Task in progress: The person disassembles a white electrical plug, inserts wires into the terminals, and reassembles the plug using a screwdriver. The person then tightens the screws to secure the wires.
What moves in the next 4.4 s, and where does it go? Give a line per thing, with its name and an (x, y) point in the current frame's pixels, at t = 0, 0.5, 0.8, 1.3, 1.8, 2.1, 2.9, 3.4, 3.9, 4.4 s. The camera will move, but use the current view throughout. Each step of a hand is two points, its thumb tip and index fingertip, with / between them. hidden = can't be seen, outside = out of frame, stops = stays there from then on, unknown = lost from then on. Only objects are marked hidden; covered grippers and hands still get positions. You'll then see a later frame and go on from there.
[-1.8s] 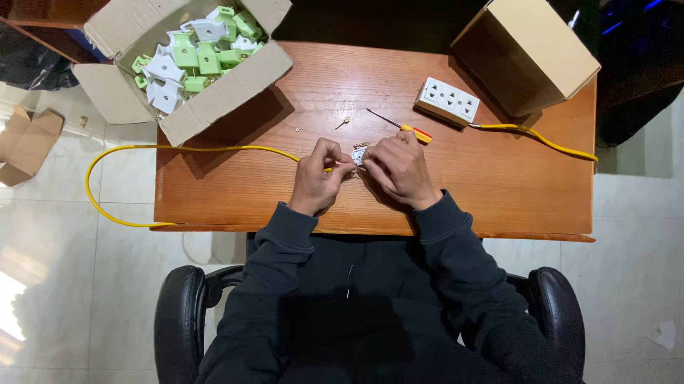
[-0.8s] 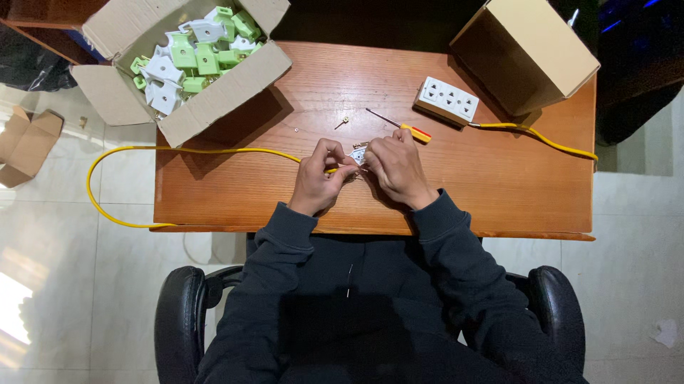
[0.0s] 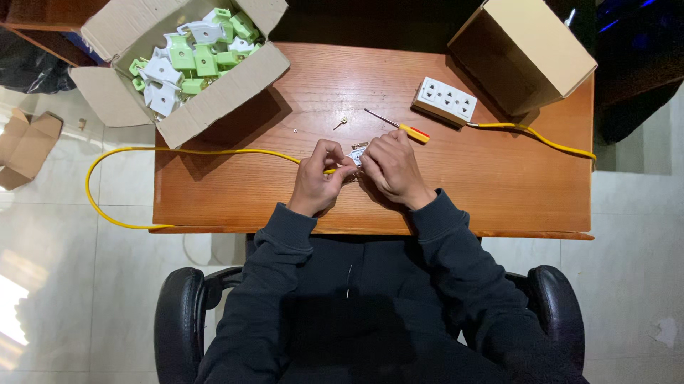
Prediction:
right hand: (359, 155)/(369, 164) (362, 168)/(362, 167) (360, 165)/(365, 166) (360, 157)/(372, 170) (362, 163)/(365, 162) (363, 157)/(366, 159) (356, 165)/(360, 166) (362, 156)/(371, 171) (361, 165)/(362, 160) (362, 164)/(365, 165)

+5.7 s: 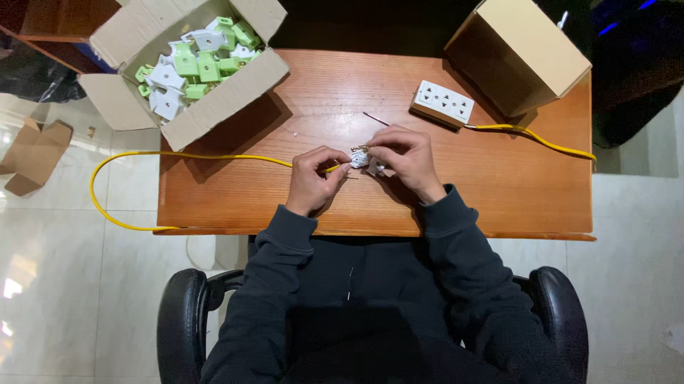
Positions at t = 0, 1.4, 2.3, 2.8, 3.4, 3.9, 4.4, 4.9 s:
yellow and red screwdriver: (387, 124) (387, 124) (387, 124) (387, 124) (387, 124) (399, 135) (390, 148) (369, 166)
brass plug prong with screw: (362, 147) (354, 164) stops
right hand: (366, 150)/(368, 144) (354, 162)/(357, 152) (361, 158)/(354, 163) (362, 158)/(354, 163) (359, 157)/(361, 141) (402, 147)/(402, 132) (413, 138)/(402, 139) (397, 150)/(382, 156)

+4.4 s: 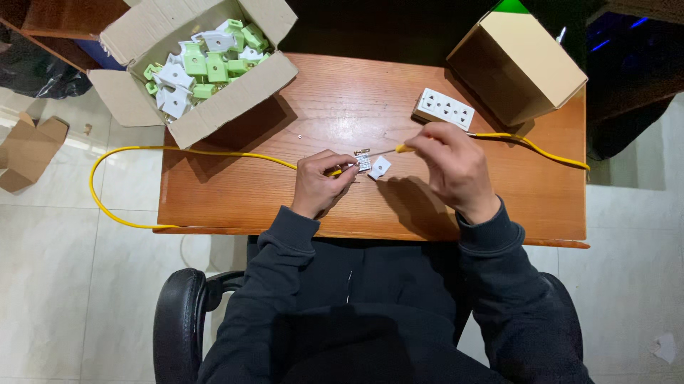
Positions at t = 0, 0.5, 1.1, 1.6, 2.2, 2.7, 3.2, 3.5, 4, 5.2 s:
yellow and red screwdriver: (404, 147) (388, 160) (383, 164) (379, 159) (379, 155) (378, 157) (376, 155) (378, 156) (377, 153) (383, 155)
right hand: (417, 142)/(407, 142) (403, 153)/(387, 158) (369, 165)/(374, 148) (366, 166)/(374, 144) (370, 162)/(387, 151) (371, 162)/(380, 153) (374, 161)/(372, 143) (371, 162)/(383, 149) (368, 160)/(379, 142) (373, 163)/(389, 149)

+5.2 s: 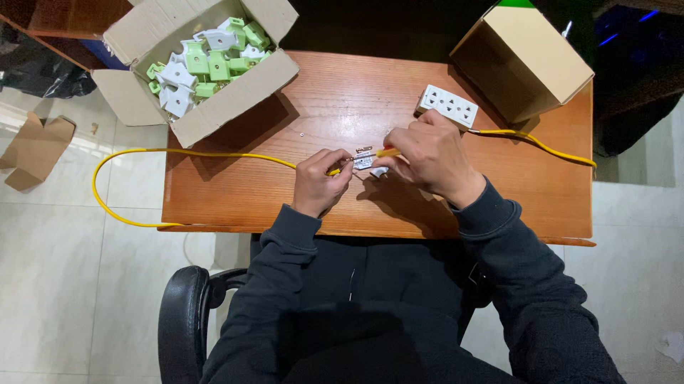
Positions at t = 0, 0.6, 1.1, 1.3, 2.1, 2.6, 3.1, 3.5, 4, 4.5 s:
yellow and red screwdriver: (385, 153) (386, 156) (381, 154) (381, 151) (375, 142) (379, 142) (381, 142) stops
brass plug prong with screw: (348, 160) (347, 157) (346, 156) (345, 156) (342, 145) (346, 148) stops
left hand: (350, 162)/(351, 158) (348, 159)/(347, 155) (345, 158)/(344, 153) (345, 159)/(345, 154) (338, 156)/(337, 134) (340, 156)/(341, 158) (345, 153)/(346, 152) stops
right hand: (375, 160)/(391, 146) (373, 161)/(390, 153) (373, 159)/(380, 148) (372, 158)/(391, 145) (377, 147)/(376, 144) (373, 153)/(375, 144) (364, 148)/(365, 145) (364, 147)/(362, 146) (360, 153)/(356, 147) (359, 150)/(357, 145)

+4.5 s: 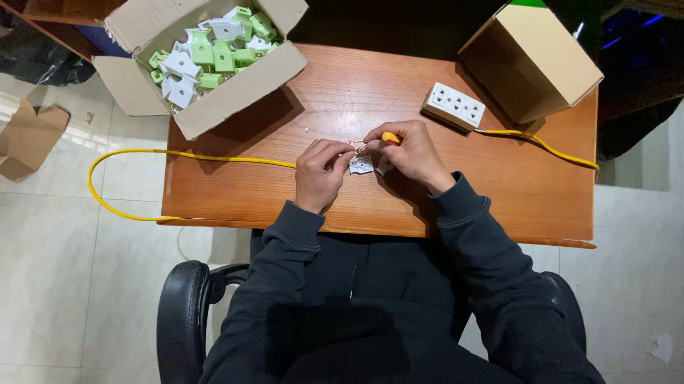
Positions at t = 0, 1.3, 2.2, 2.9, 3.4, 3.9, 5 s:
yellow and red screwdriver: (390, 138) (387, 140) (377, 151) (380, 151) (379, 151) (399, 129) (367, 140)
right hand: (364, 147)/(362, 142) (359, 148)/(358, 141) (362, 153)/(354, 153) (357, 152)/(354, 152) (357, 151)/(355, 146) (390, 134)/(385, 125) (348, 157)/(361, 124)

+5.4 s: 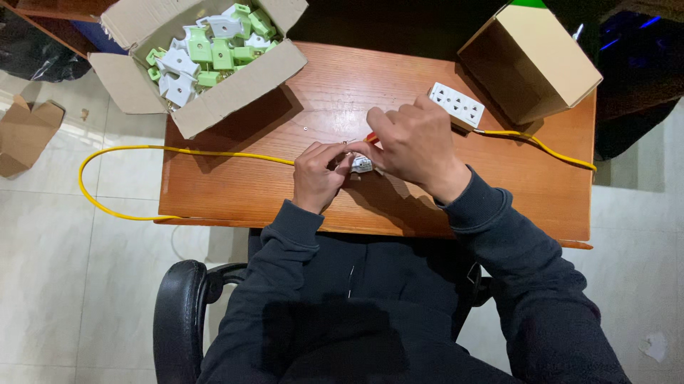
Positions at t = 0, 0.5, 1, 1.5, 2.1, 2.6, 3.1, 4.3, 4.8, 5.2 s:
yellow and red screwdriver: (372, 138) (371, 136) (369, 134) (370, 134) (369, 131) (375, 129) (367, 139) (372, 127) (382, 125) (392, 115)
right hand: (352, 143)/(382, 131) (356, 142)/(381, 129) (352, 141)/(378, 127) (354, 140)/(381, 128) (354, 146)/(361, 116) (358, 130)/(381, 124) (355, 129)/(380, 126) (358, 139)/(373, 122) (366, 134)/(383, 122) (390, 123)/(396, 111)

